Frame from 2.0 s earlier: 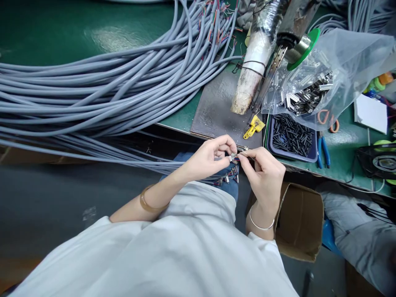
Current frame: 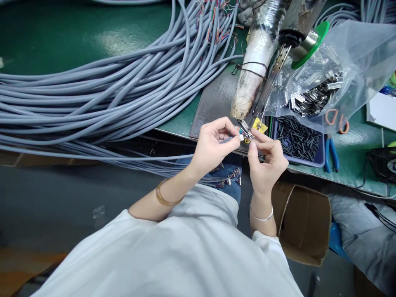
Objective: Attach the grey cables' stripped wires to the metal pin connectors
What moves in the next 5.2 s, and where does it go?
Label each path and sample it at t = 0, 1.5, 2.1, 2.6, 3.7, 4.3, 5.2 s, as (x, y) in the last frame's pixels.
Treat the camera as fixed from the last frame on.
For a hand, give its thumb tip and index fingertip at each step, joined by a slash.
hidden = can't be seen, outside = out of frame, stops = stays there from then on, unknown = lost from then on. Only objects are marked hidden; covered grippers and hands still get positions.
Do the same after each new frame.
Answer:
grey cable with stripped wires: (124, 158) (123, 154) (118, 159) (98, 164) hidden hidden hidden
metal pin connector: (245, 130) (245, 129) (251, 160) (217, 164) hidden hidden hidden
grey cable with stripped wires: hidden hidden hidden hidden outside (50, 192) (122, 174)
metal pin connector: hidden hidden hidden hidden hidden (322, 110) (253, 143)
left hand: (246, 138)/(236, 139) (246, 138)/(235, 137) (245, 167)/(245, 170) (215, 155)/(216, 153) (174, 111)/(175, 86) (272, 251)/(290, 214) (247, 161)/(244, 160)
right hand: (251, 145)/(253, 150) (247, 140)/(248, 143) (279, 156)/(277, 154) (271, 165)/(280, 157) (303, 100)/(305, 99) (317, 113)/(325, 116) (253, 156)/(252, 151)

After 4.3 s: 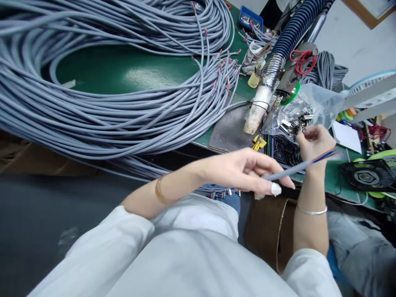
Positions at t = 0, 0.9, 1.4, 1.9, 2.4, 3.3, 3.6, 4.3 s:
grey cable with stripped wires: (152, 167) (167, 168) (167, 169) (165, 170) (164, 170) (163, 169) (163, 170) (167, 166)
metal pin connector: (301, 132) (258, 152) (254, 152) (252, 151) (252, 151) (254, 154) (263, 153) (253, 151)
left hand: (286, 193)/(291, 183) (254, 165)/(251, 165) (252, 166)/(252, 166) (253, 165)/(249, 168) (252, 166)/(249, 167) (252, 163)/(242, 162) (254, 164)/(244, 162) (253, 151)/(244, 152)
right hand: (298, 134)/(304, 136) (258, 161)/(257, 158) (255, 162)/(254, 160) (255, 162)/(254, 165) (254, 162)/(253, 162) (252, 166)/(251, 160) (262, 165)/(261, 163) (255, 163)/(255, 165)

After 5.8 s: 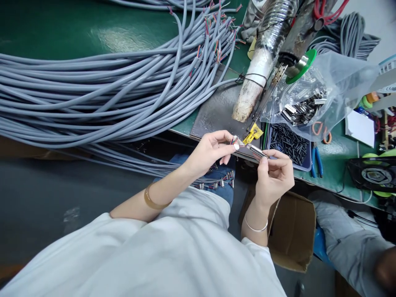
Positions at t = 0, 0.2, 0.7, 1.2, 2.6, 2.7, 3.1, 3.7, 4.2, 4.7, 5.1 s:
grey cable with stripped wires: (124, 158) (126, 158) (135, 156) (136, 153) (136, 151) (137, 151) (131, 152) (121, 158) stops
metal pin connector: (256, 151) (257, 148) (248, 137) (249, 134) (249, 134) (248, 136) (250, 140) (246, 149) (245, 149) (245, 150) (240, 162)
thin pick tool: (275, 211) (278, 200) hidden hidden hidden hidden hidden hidden hidden hidden hidden
left hand: (242, 149)/(234, 148) (241, 146)/(232, 145) (245, 140)/(236, 141) (248, 137)/(236, 138) (247, 137)/(237, 138) (246, 138)/(237, 139) (245, 147)/(241, 142) (245, 161)/(247, 153) (245, 162)/(247, 153) (245, 158)/(243, 155) (246, 158)/(237, 154)
right hand: (261, 158)/(264, 165) (257, 157)/(258, 158) (248, 152)/(248, 155) (249, 148)/(249, 150) (248, 147)/(248, 147) (247, 149)/(248, 150) (249, 151)/(251, 152) (246, 156)/(245, 154) (245, 157)/(245, 157) (243, 157)/(243, 159) (259, 155)/(256, 157)

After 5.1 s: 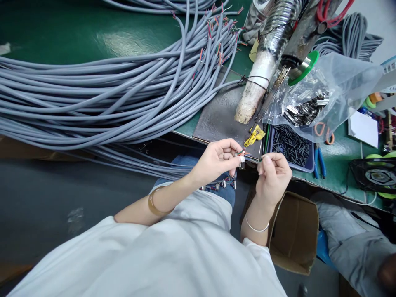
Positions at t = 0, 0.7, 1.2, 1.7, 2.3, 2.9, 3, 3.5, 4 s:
grey cable with stripped wires: (124, 162) (124, 162) (124, 162) (128, 160) (141, 156) (140, 151) (140, 151) (138, 152) (140, 149)
metal pin connector: (243, 163) (244, 160) (250, 160) (248, 153) (249, 139) (250, 135) (249, 137) (250, 135) (250, 134)
left hand: (249, 160)/(240, 156) (248, 157)/(238, 155) (250, 158)/(240, 154) (247, 155)/(236, 151) (248, 143)/(238, 142) stops
right hand: (262, 156)/(259, 159) (247, 160)/(247, 149) (286, 169)/(281, 167) (251, 162)/(253, 164) (250, 153)/(251, 155) (250, 149)/(251, 150) (248, 151)/(250, 152) (251, 148)/(253, 149) (250, 147)/(251, 147)

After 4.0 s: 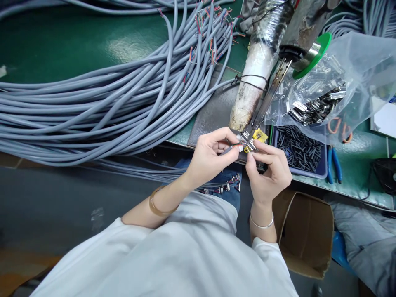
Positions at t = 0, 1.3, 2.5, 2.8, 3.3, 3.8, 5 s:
grey cable with stripped wires: (124, 169) (100, 185) (105, 182) (107, 182) (109, 181) (107, 182) (108, 185)
metal pin connector: (249, 141) (244, 166) (244, 165) (245, 166) (245, 162) (249, 167) (244, 181)
left hand: (244, 150)/(236, 149) (240, 181)/(237, 174) (241, 178)/(237, 174) (241, 177)/(239, 174) (239, 174)/(239, 174) (237, 176)/(245, 169) (242, 183)/(232, 179)
right hand: (250, 155)/(250, 157) (245, 176)/(243, 179) (245, 173)/(244, 174) (244, 175)/(243, 177) (244, 175)/(241, 174) (237, 180)/(235, 180) (291, 197)/(281, 198)

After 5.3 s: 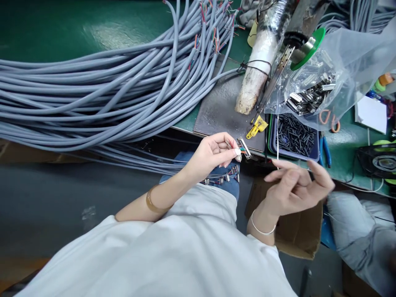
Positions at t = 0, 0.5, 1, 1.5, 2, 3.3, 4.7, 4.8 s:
grey cable with stripped wires: (124, 158) (133, 156) (137, 152) (139, 148) (139, 146) (143, 148) (138, 151) (143, 151)
metal pin connector: (244, 148) (245, 140) (249, 128) (248, 124) (248, 125) (248, 123) (248, 129) (248, 128)
left hand: (243, 152)/(234, 151) (248, 148)/(237, 148) (249, 136)/(239, 136) (250, 132)/(240, 131) (246, 132)/(239, 133) (250, 131)/(240, 130) (245, 140)/(237, 138) (246, 139)/(238, 137)
right hand: (290, 168)/(299, 163) (249, 152)/(249, 152) (252, 143)/(253, 145) (252, 136)/(253, 137) (251, 139)/(252, 140) (253, 134)/(254, 134) (284, 150)/(294, 143) (269, 146)/(274, 143)

